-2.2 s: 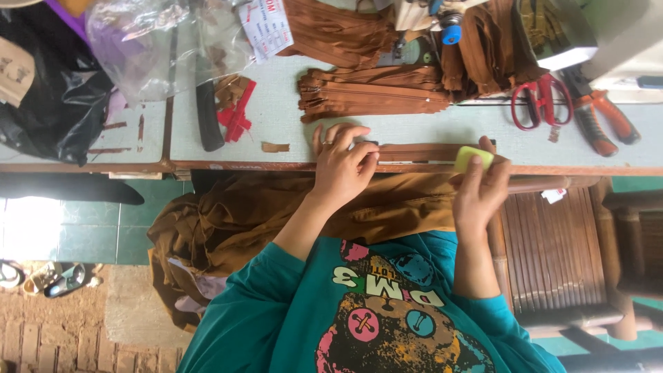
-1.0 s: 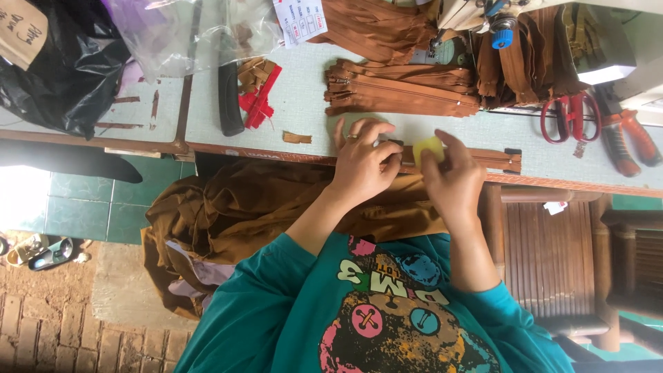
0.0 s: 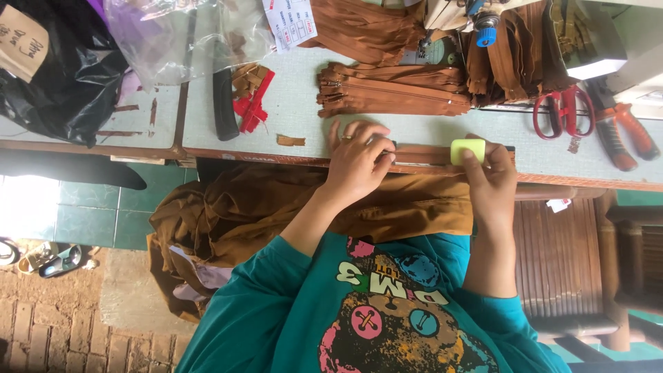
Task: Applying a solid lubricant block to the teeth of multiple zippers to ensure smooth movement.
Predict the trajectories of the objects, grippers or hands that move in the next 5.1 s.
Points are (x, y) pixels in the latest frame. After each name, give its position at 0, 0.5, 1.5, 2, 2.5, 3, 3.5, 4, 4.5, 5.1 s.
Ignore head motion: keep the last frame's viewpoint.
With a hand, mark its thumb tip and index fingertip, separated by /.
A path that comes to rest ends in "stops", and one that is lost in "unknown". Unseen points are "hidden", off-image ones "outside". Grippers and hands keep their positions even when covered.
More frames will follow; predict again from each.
yellow-green wax block: (467, 151) (432, 114) (423, 117) (422, 119) (428, 108) (420, 107) (422, 113) (421, 134) (489, 155) (462, 174)
white paper label: (289, 19) (289, 19) (206, 0) (239, 64) (266, 89) stops
brown zipper: (435, 155) (394, 100) (392, 108) (392, 108) (388, 105) (390, 105) hidden hidden hidden hidden
brown zipper: hidden hidden hidden hidden hidden hidden (373, 42) (388, 104) (434, 146) (446, 149)
left hand: (388, 157)/(390, 152) (352, 108)/(357, 106) (218, 21)/outside (338, 109)/(335, 92) (333, 114)/(341, 111) (351, 100)/(358, 85) (362, 52)/(369, 43) (395, 109)/(399, 113) (394, 148)/(401, 142) (414, 169)/(415, 145)
right hand: (468, 152)/(468, 150) (434, 118)/(438, 115) (425, 119)/(437, 132) (425, 121)/(433, 122) (433, 109)/(437, 113) (424, 110)/(431, 111) (424, 119)/(436, 128) (422, 130)/(422, 132) (487, 152)/(491, 156) (466, 173)/(471, 187)

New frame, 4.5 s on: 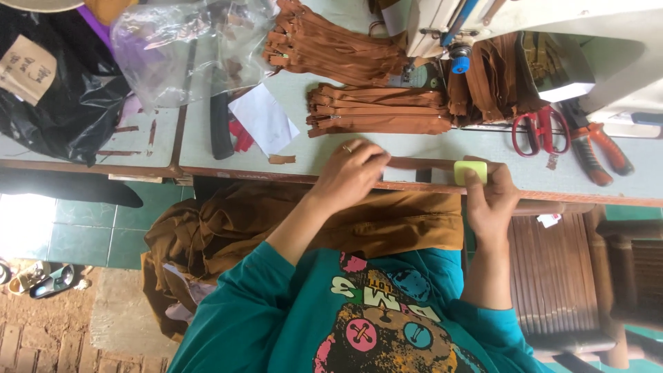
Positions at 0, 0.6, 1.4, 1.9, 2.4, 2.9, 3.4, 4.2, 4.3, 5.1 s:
yellow-green wax block: (470, 172) (447, 190) (448, 193) (456, 194) (459, 194) (396, 164) (395, 161) (410, 177) (438, 170) (426, 165)
brown zipper: (420, 164) (430, 167) (424, 170) (423, 170) (420, 171) (417, 169) (415, 171) (416, 173) (412, 170) (389, 158)
left hand: (382, 166)/(389, 160) (401, 186)/(401, 163) (378, 172)/(383, 164) (377, 170)/(378, 167) (375, 171)/(379, 171) (373, 171)/(374, 171) (370, 169)/(373, 167) (373, 170)/(377, 167) (374, 173)/(378, 167) (355, 153)/(360, 146)
right hand: (468, 169)/(472, 173) (450, 189)/(456, 203) (453, 194)/(489, 174) (464, 195)/(478, 174) (464, 191)/(486, 170) (399, 165)/(404, 151) (396, 160)/(402, 146) (406, 180)/(414, 164) (434, 176)/(440, 167) (419, 165)/(421, 163)

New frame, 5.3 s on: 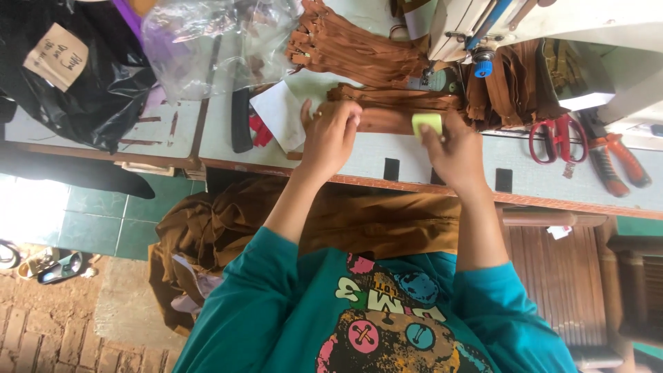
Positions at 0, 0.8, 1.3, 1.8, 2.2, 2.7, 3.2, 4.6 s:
yellow-green wax block: (427, 124) (440, 142) (436, 145) (436, 155) (493, 180) (468, 188) stops
brown zipper: (385, 120) (402, 124) (402, 124) hidden hidden hidden hidden hidden
brown zipper: hidden (362, 61) (369, 66) (407, 146) (438, 173) (445, 171) (441, 173) (440, 174)
left hand: (355, 121)/(357, 113) (391, 69)/(399, 65) (384, 66)/(386, 70) (408, 141)/(407, 135) (403, 169)/(399, 167) (393, 169)/(401, 168) (387, 171)/(392, 168) (395, 171)/(393, 173)
right hand: (425, 129)/(433, 134) (440, 146)/(456, 168) (438, 147)/(435, 145) (440, 156)/(432, 160) (498, 180)/(498, 183) (473, 186)/(476, 194) (472, 190)/(470, 197) (480, 192)/(500, 169)

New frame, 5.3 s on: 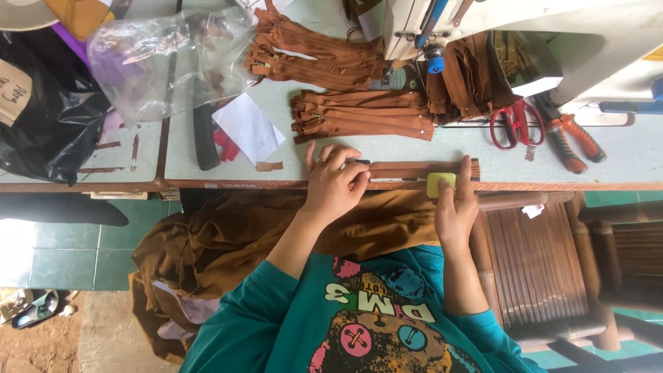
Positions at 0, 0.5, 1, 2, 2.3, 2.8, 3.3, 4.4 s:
yellow-green wax block: (441, 184) (405, 169) (381, 166) (381, 181) (429, 169) (413, 159) (408, 134) (396, 146)
brown zipper: (408, 170) (408, 170) (405, 170) (407, 169) (402, 171) (377, 156) (368, 125) hidden
brown zipper: hidden hidden hidden hidden hidden hidden (321, 69) (369, 144)
left hand: (366, 172)/(365, 173) (364, 172)/(363, 171) (362, 173)/(362, 172) (363, 173)/(363, 172) (363, 176)/(366, 157) (345, 151)/(350, 153) (364, 83)/(364, 73) (371, 153)/(375, 135)
right hand: (450, 182)/(470, 158) (399, 169)/(404, 161) (386, 164)/(385, 149) (383, 180)/(383, 168) (431, 166)/(433, 166) (413, 155)/(414, 153) (410, 135)/(416, 131) (404, 146)/(399, 148)

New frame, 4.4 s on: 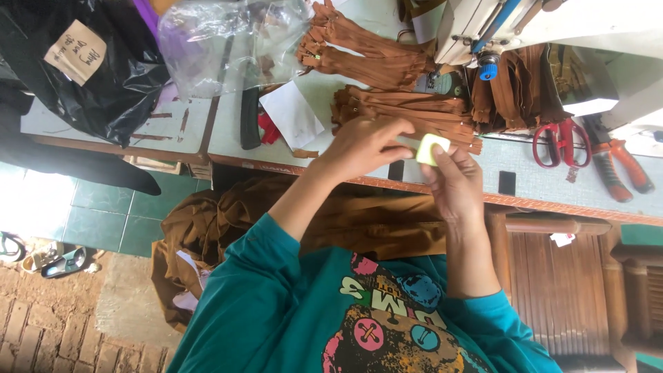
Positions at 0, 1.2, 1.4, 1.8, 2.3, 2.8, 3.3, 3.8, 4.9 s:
yellow-green wax block: (432, 149) (480, 183) (482, 183) (481, 183) (477, 182) (477, 181) (478, 183) (479, 186) (416, 169)
brown zipper: (406, 143) (444, 175) (444, 173) (439, 172) (437, 172) (435, 172) (435, 174) (437, 177) (444, 177)
left hand: (408, 151)/(414, 134) (423, 174)/(421, 166) (415, 168)/(414, 163) (391, 170)/(396, 165) (394, 167)/(393, 167) (392, 168)/(394, 168) (398, 169)/(394, 168) (396, 169)/(396, 175) (397, 171)/(397, 166)
right hand: (439, 150)/(434, 152) (490, 186)/(499, 173) (492, 185)/(500, 170) (489, 183)/(496, 165) (484, 182)/(490, 168) (484, 183)/(483, 179) (482, 183)/(483, 191) (485, 186)/(484, 193) (422, 164)/(425, 154)

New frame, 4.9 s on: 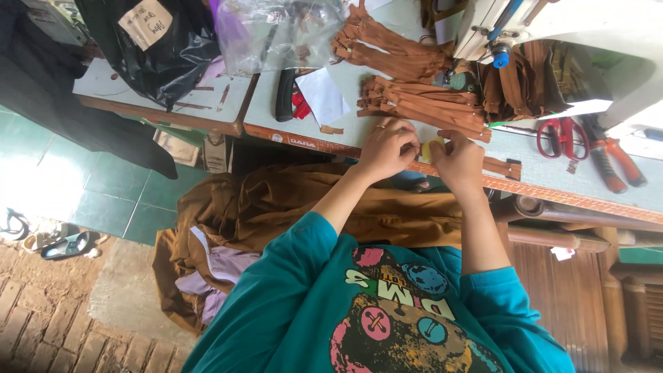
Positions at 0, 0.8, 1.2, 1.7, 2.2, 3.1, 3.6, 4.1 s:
yellow-green wax block: (431, 150) (433, 153) (429, 162) (449, 163) (440, 143) (458, 121) (456, 132) (480, 155)
brown zipper: (456, 159) (457, 159) (458, 158) (438, 153) (422, 119) (429, 107) hidden hidden
brown zipper: hidden hidden hidden hidden hidden (393, 64) (384, 57) (445, 150)
left hand: (414, 151)/(414, 147) (415, 151)/(415, 149) (414, 151)/(415, 149) (412, 153)/(411, 150) (398, 114)/(402, 113) (421, 79)/(419, 74) (392, 42)/(393, 34) (426, 144)/(429, 138)
right hand: (437, 144)/(440, 137) (436, 150)/(440, 141) (430, 156)/(435, 150) (456, 153)/(455, 158) (444, 135)/(445, 138) (467, 122)/(468, 125) (460, 139)/(461, 138) (484, 150)/(486, 153)

